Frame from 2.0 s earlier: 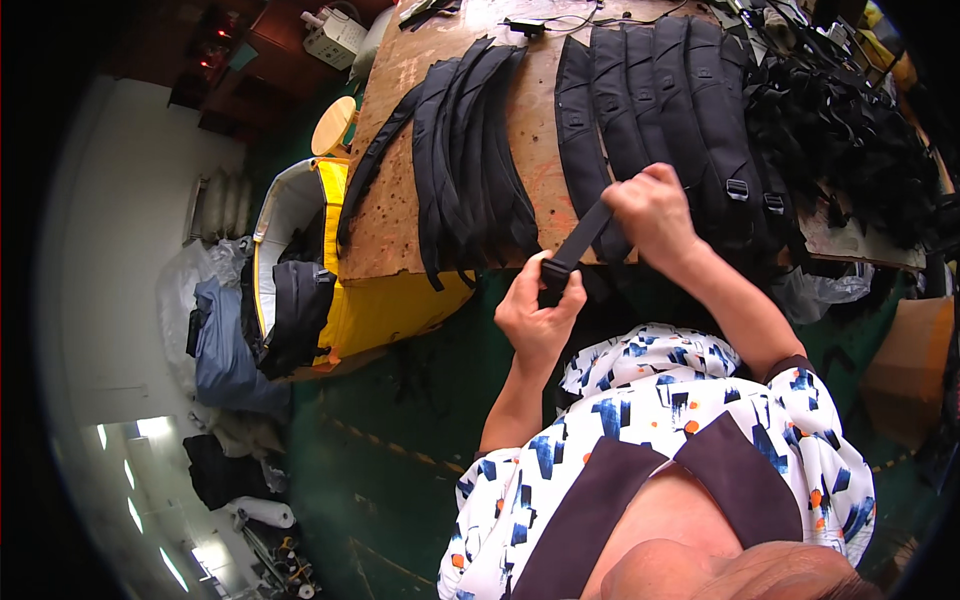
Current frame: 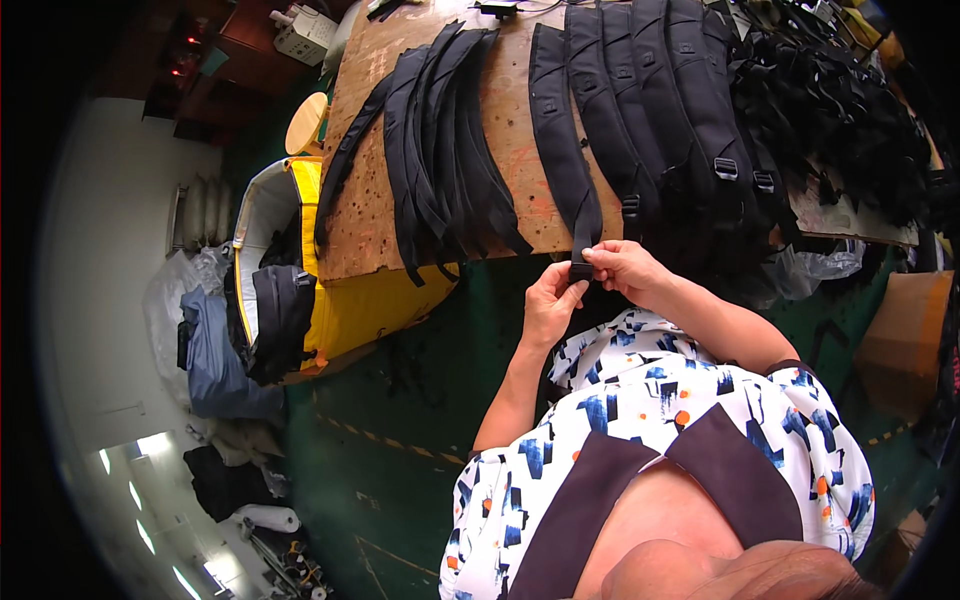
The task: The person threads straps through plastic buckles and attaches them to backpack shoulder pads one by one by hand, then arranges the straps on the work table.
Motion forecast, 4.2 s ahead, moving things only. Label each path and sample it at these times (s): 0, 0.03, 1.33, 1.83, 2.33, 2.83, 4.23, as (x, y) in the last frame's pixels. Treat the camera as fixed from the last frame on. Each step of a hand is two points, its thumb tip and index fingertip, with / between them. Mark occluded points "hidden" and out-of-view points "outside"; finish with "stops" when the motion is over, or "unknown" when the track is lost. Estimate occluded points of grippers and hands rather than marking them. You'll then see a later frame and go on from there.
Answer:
black padded shoulder pad: (557, 135) (557, 135) (553, 137) (552, 141) (548, 144) (549, 141) (630, 27)
black webbing strap with buckle: (581, 271) (580, 272) (592, 256) (596, 249) (598, 253) (591, 254) hidden
left hand: (586, 280)/(582, 265) (585, 279)/(581, 265) (595, 256)/(593, 237) (601, 256)/(595, 244) (606, 260)/(602, 241) (583, 248)/(592, 243) (535, 226)/(520, 207)
right hand: (584, 247)/(590, 256) (585, 248)/(590, 257) (606, 248)/(610, 264) (606, 233)/(606, 241) (609, 246)/(615, 244) (613, 251)/(613, 240) (663, 109)/(664, 73)

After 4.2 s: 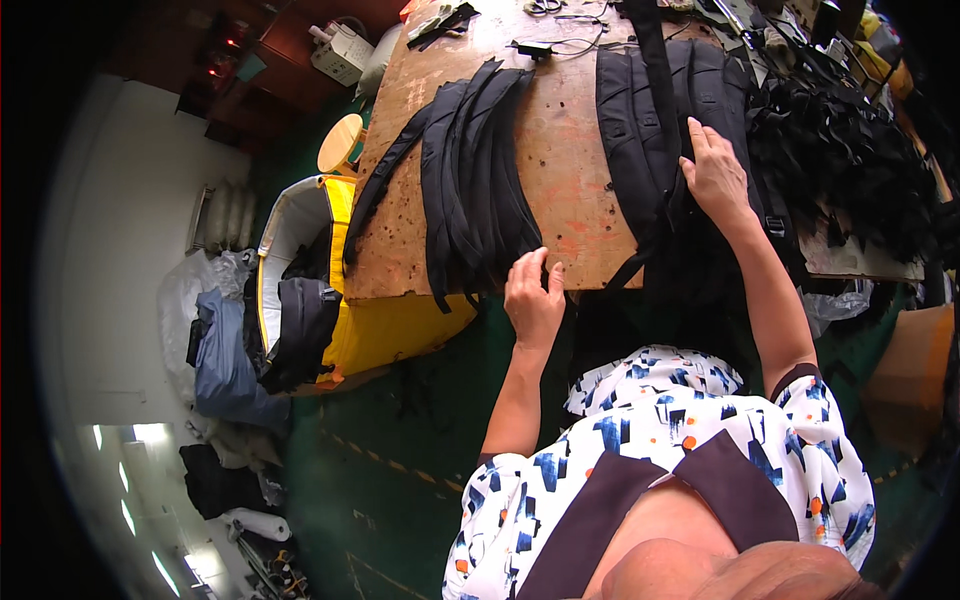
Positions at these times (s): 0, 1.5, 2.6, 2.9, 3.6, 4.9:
black padded shoulder pad: (655, 75) (664, 112) stops
black padded shoulder pad: hidden (559, 174) (586, 181) (600, 176) stops
black padded shoulder pad: hidden hidden (527, 170) (562, 176) (565, 167) (558, 184)
black padded shoulder pad: hidden hidden hidden (522, 173) (502, 176) (502, 176)
left hand: (561, 263)/(548, 244) (476, 175)/(455, 153) (517, 202)/(496, 193) (551, 215)/(528, 200) (550, 236)/(543, 221) (655, 256)/(657, 235)
right hand: (683, 157)/(685, 122) (613, 277)/(609, 251) (622, 263)/(612, 220) (625, 263)/(611, 234) (799, 173)/(798, 171) unknown

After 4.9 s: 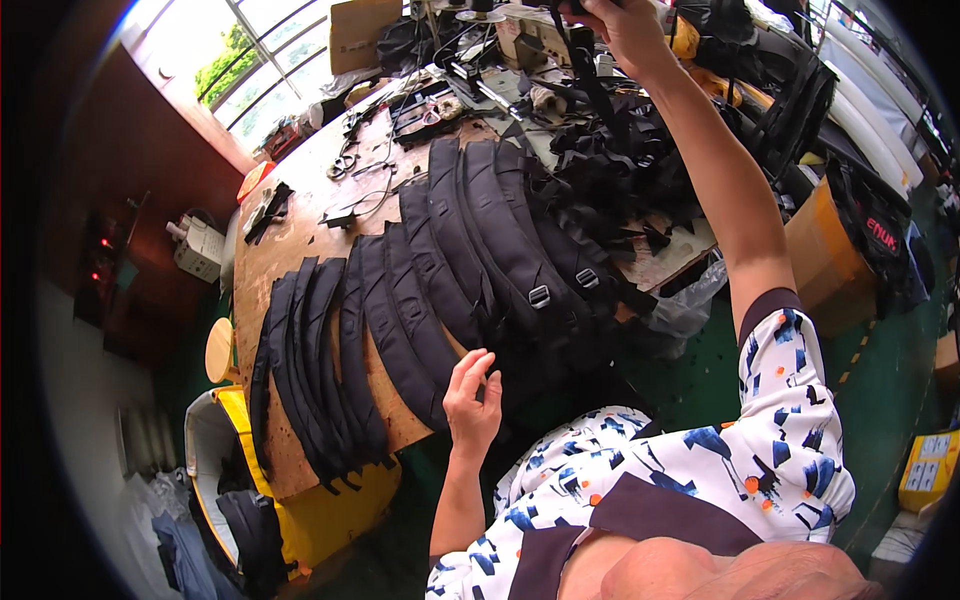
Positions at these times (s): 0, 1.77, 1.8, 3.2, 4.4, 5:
black padded shoulder pad: (415, 312) (415, 312) (415, 312) (429, 334) (423, 329) (422, 322)
black webbing strap with buckle: (585, 60) (467, 407) (468, 406) (493, 443) (485, 416) (497, 398)
left hand: (491, 369)/(484, 352) (437, 444)/(424, 415) (437, 447)/(424, 418) (487, 445)/(489, 438) (486, 417)/(485, 404) (485, 401)/(480, 390)
right hand: (582, 3)/outside (485, 372)/(480, 363) (485, 372)/(480, 362) (490, 405)/(495, 409) (489, 409)/(486, 401) (493, 386)/(501, 397)

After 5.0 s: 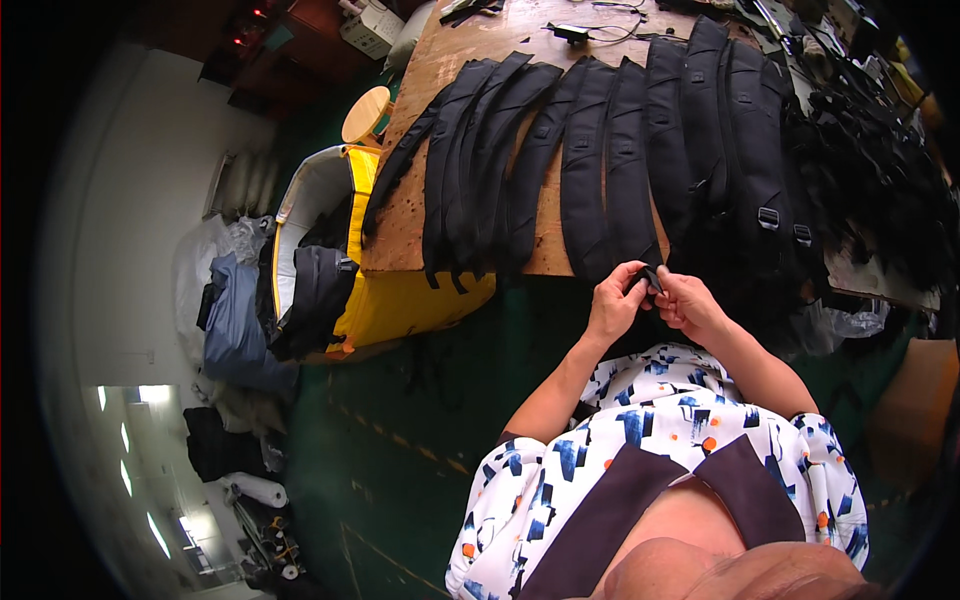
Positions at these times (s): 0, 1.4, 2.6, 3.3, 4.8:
black padded shoulder pad: (627, 165) (630, 169) (641, 137) (630, 140) (630, 140)
black webbing strap with buckle: (650, 280) (648, 277) (667, 224) (649, 228) (649, 228)
left hand: (644, 276)/(644, 262) (644, 277)/(645, 268) (648, 263)/(639, 246) (622, 250)/(606, 221) (678, 283)/(691, 267)
right hand: (664, 267)/(662, 282) (661, 276)/(666, 274) (657, 246)/(658, 229) (827, 179)/(835, 179) (799, 52)/(767, 51)

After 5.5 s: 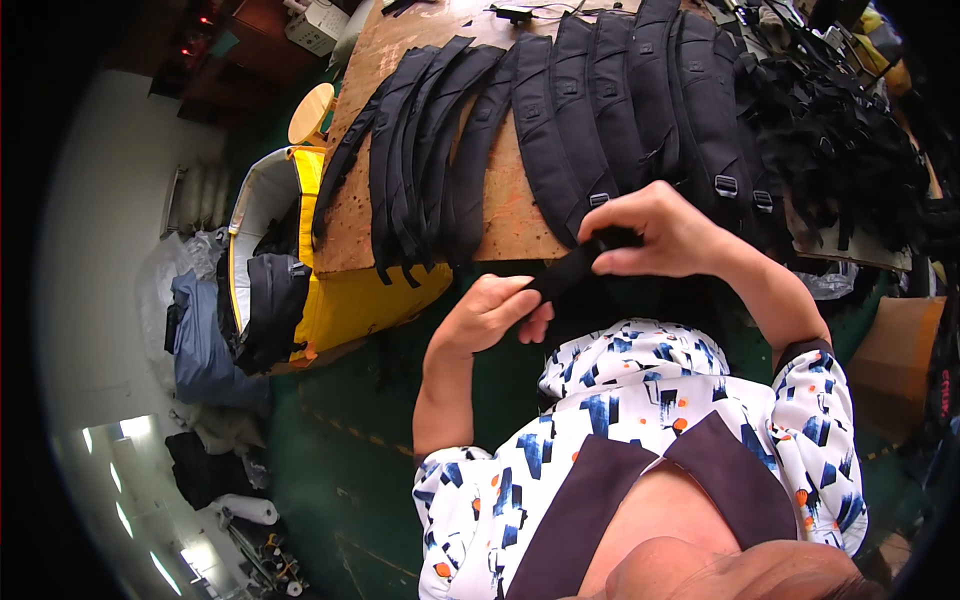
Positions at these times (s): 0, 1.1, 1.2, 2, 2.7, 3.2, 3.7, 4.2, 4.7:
black webbing strap with buckle: (567, 270) (595, 302) (596, 299) (584, 286) (574, 287) (569, 265) (534, 264) (534, 276) (558, 278)
left hand: (538, 290)/(544, 313) (614, 321)/(587, 252) (614, 318)/(586, 253) (553, 285)/(555, 255) (595, 292)/(550, 241) (564, 272)/(576, 252) (508, 251)/(527, 231) (523, 262)/(537, 259) (554, 268)/(565, 263)
right hand: (606, 263)/(596, 237) (607, 292)/(589, 258) (608, 290)/(591, 256) (623, 283)/(611, 272) (586, 273)/(587, 276) (588, 263)/(590, 278) (581, 284)/(583, 285) (589, 256)/(605, 244) (579, 228)/(583, 238)

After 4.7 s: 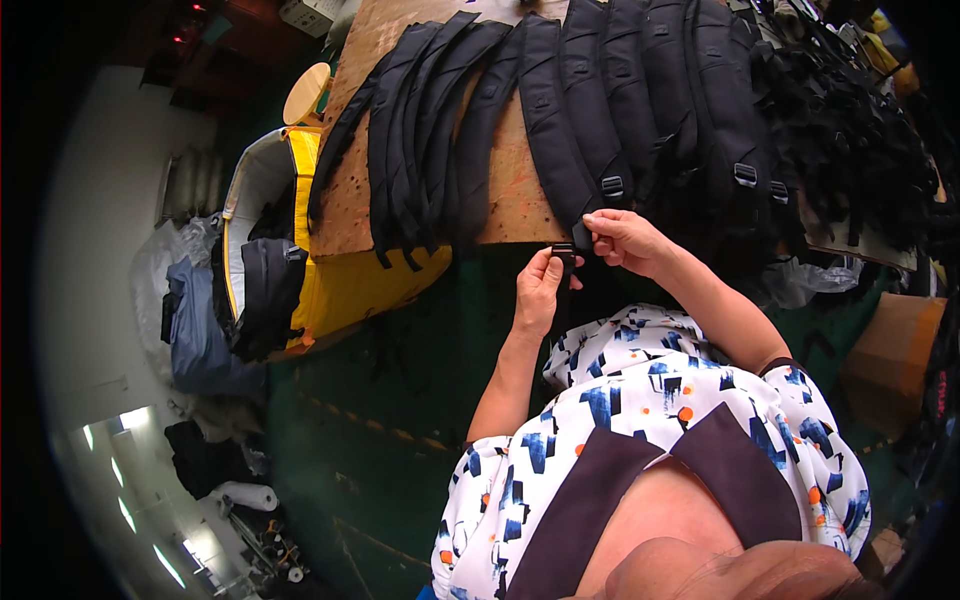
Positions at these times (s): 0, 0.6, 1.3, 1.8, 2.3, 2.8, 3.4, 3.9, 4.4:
black webbing strap with buckle: (564, 262) (570, 258) (578, 260) (575, 251) (577, 241) (585, 247) (594, 237) stops
left hand: (560, 252)/(571, 247) (569, 263)/(565, 245) (575, 259)/(578, 233) (573, 245)/(577, 239) (565, 225)/(571, 216) (586, 249)/(576, 238) (596, 251)/(592, 237) (594, 248)/(592, 228) (603, 251)/(598, 228)
right hand: (586, 211)/(590, 222) (581, 230)/(589, 242) (585, 236)/(595, 247) (585, 256)/(590, 245) (589, 254)/(595, 252) (593, 233)/(600, 242) (603, 219)/(610, 224) (604, 234)/(611, 231) (606, 222)/(615, 221)

